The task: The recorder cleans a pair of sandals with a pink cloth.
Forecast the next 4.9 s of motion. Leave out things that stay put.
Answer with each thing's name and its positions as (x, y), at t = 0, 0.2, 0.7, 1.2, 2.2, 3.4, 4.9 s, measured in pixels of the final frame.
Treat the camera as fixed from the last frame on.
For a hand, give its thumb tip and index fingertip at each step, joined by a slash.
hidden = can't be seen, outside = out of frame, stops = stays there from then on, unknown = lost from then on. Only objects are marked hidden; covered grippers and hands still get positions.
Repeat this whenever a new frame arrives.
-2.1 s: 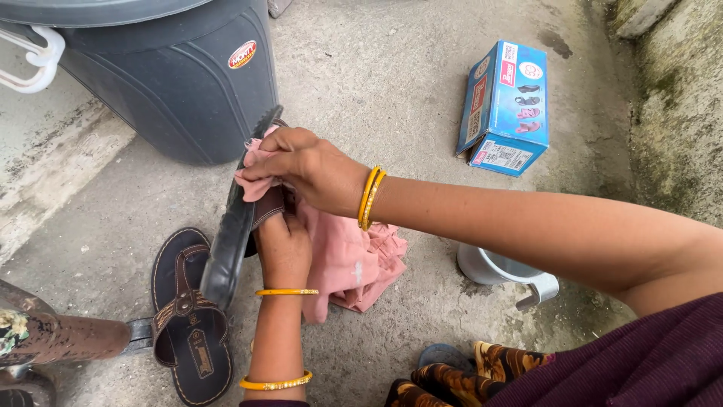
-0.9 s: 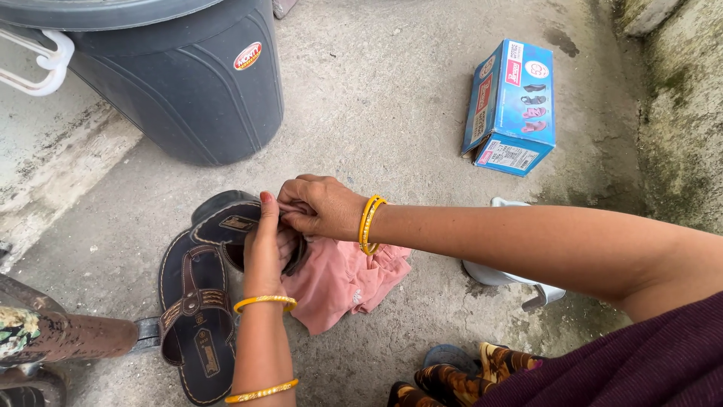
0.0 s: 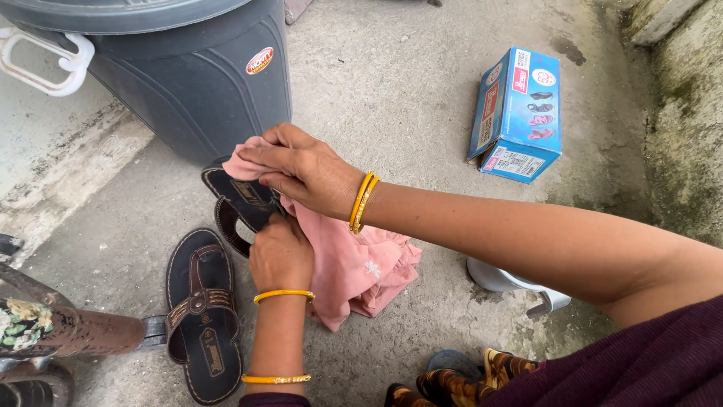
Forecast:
black sandal with brown straps (right foot): (254, 209) (232, 215) (257, 210) (254, 217) (254, 212) (222, 213) (232, 187)
pink cloth: (354, 262) (351, 265) (350, 259) (348, 271) (353, 274) (347, 248) (342, 256)
left hand: (293, 211)/(285, 230) (289, 202)/(272, 219) (298, 208)/(284, 212) (311, 210)/(285, 224) (296, 213)/(290, 236) (257, 199)/(250, 192) (167, 184)/(193, 147)
right hand: (265, 185)/(239, 151) (272, 203)/(246, 176) (227, 160)/(209, 129) (240, 187)/(223, 164) (297, 220)/(275, 182) (299, 174)/(273, 138) (243, 128)/(219, 104)

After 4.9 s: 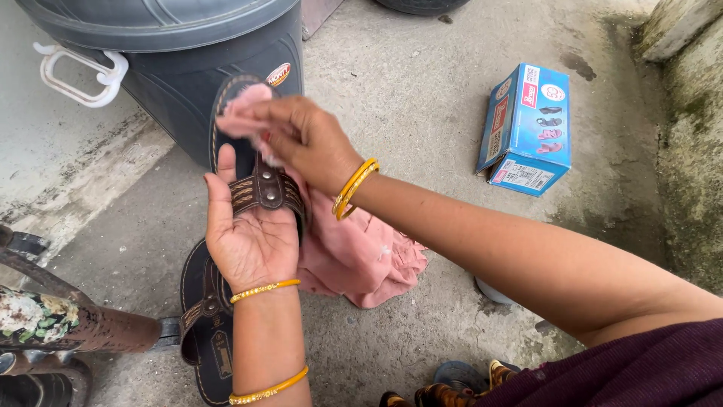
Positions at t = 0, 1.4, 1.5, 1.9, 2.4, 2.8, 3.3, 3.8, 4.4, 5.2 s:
black sandal with brown straps (right foot): (258, 187) (265, 214) (277, 207) (276, 211) (269, 221) (248, 213) (250, 209) (263, 208) (263, 197) (275, 205)
pink cloth: (356, 254) (364, 270) (370, 260) (372, 265) (371, 278) (363, 277) (364, 276) (372, 273) (357, 252) (363, 261)
left hand: (201, 182)/(226, 149) (219, 199)/(251, 157) (227, 196)/(258, 155) (222, 199)/(258, 161) (210, 208)/(252, 164) (183, 211)/(221, 159) (190, 204)/(220, 158) (215, 186)/(249, 158) (227, 170)/(257, 155) (254, 176)/(272, 172)
right hand: (270, 134)/(251, 112) (273, 202)/(251, 185) (281, 175)/(255, 156) (287, 203)/(259, 186) (276, 227)/(249, 208) (291, 219)/(265, 199) (286, 214)/(279, 180) (266, 210)/(262, 165) (285, 166)/(281, 146) (302, 191)/(289, 182)

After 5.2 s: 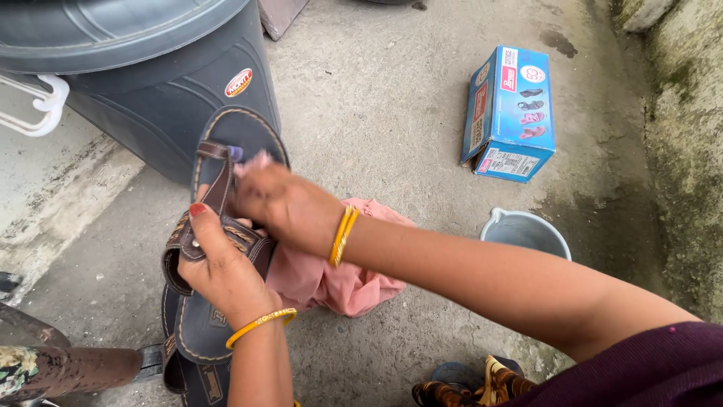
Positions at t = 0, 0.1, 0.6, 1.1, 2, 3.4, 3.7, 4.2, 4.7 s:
black sandal with brown straps (right foot): (229, 232) (231, 234) (234, 236) (231, 247) (266, 243) (268, 249) (267, 249) (264, 266) (268, 271)
pink cloth: (339, 275) (339, 277) (336, 256) (341, 254) (340, 272) (333, 268) (329, 269) (344, 263) (337, 234)
left hand: (198, 206)/(222, 196) (192, 209)/(213, 194) (213, 211)/(222, 193) (227, 211)/(243, 204) (239, 220)/(236, 212) (255, 230)/(232, 219) (248, 229)/(228, 219) (248, 247)/(229, 235) (254, 260)/(238, 247)
right hand: (261, 209)/(245, 202) (260, 216)/(241, 206) (261, 172)/(246, 163) (265, 175)/(240, 155) (246, 214)/(229, 197) (223, 198)/(194, 176) (232, 204)/(197, 184) (278, 223)/(255, 216) (299, 271)/(274, 254)

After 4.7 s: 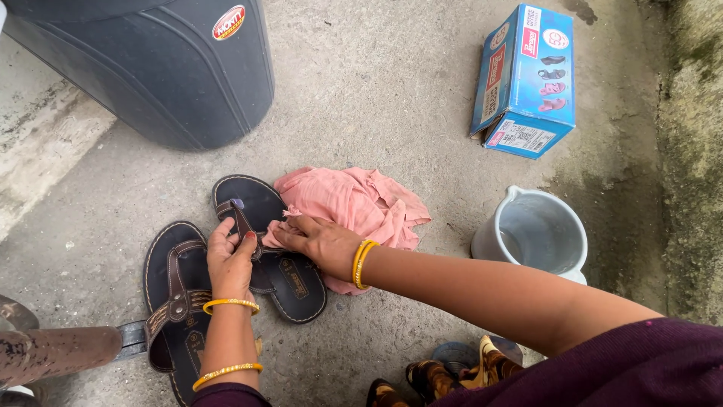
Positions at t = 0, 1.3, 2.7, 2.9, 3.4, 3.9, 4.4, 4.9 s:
black sandal with brown straps (right foot): (269, 249) (260, 256) (252, 242) (248, 229) (251, 232) (265, 232) (299, 202) (331, 202)
black sandal with brown straps (left foot): (181, 311) (181, 311) (181, 273) (167, 260) (144, 276) (160, 273) (182, 215) (217, 207)
pink cloth: (352, 215) (389, 249) stops
left hand: (253, 234)/(234, 219) (231, 295)/(192, 285) (236, 250)/(216, 247) (230, 234)/(210, 229) (216, 233)/(202, 224) (237, 233)/(214, 218) (261, 188)/(240, 174) (294, 182)/(276, 167)
right hand: (305, 251)/(277, 231) (295, 256)/(276, 237) (292, 259)/(265, 216) (291, 252)/(261, 202) (302, 256)/(272, 198) (319, 258)/(286, 205) (352, 238)/(322, 181) (384, 239)/(352, 182)

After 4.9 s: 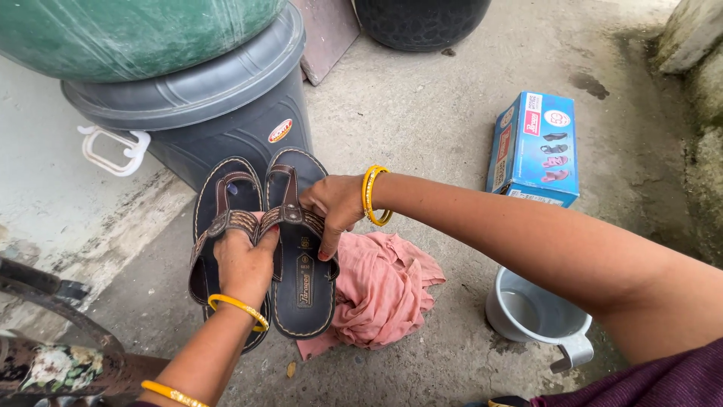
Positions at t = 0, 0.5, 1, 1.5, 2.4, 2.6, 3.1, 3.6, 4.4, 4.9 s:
black sandal with brown straps (right foot): (300, 240) (319, 202) (343, 163) (346, 148) outside hidden hidden hidden hidden hidden
black sandal with brown straps (left foot): (229, 243) (261, 208) (314, 182) (322, 166) outside hidden hidden hidden hidden hidden
left hand: (278, 228)/(268, 220) (307, 202)/(300, 196) (347, 176)/(338, 170) (349, 170)/(343, 164) outside unknown
right hand: (328, 260)/(315, 226) (342, 218)/(323, 186) (363, 173)/(346, 153) (364, 158)/(351, 136) outside unknown

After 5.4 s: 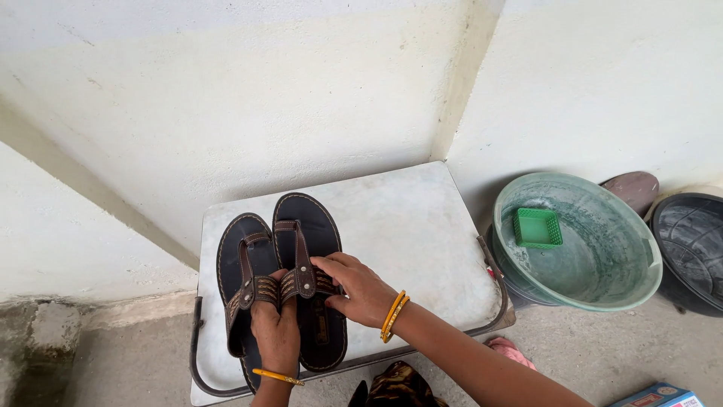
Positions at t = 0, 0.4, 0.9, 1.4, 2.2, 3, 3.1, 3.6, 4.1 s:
black sandal with brown straps (right foot): (310, 280) (295, 274) (273, 280) (241, 281) (257, 283) (252, 286) (254, 286) (259, 289) (267, 289)
black sandal with brown straps (left foot): (251, 298) (238, 301) (218, 306) (187, 301) (213, 297) (204, 296) (209, 298) (218, 305) (228, 305)
left hand: (291, 291)/(286, 275) (277, 286)/(272, 274) (256, 294)/(250, 280) (225, 289)/(222, 278) (243, 290)/(229, 276) (205, 306)/(169, 296) (202, 311)/(165, 297) (202, 325)/(188, 302) (214, 329)/(197, 302)
right hand: (328, 306)/(312, 261) (319, 297)/(296, 256) (295, 300)/(271, 262) (260, 295)/(242, 259) (269, 293)/(257, 261) (269, 315)/(279, 265) (271, 314)/(279, 264) (283, 312)/(280, 266) (294, 308)/(286, 262)

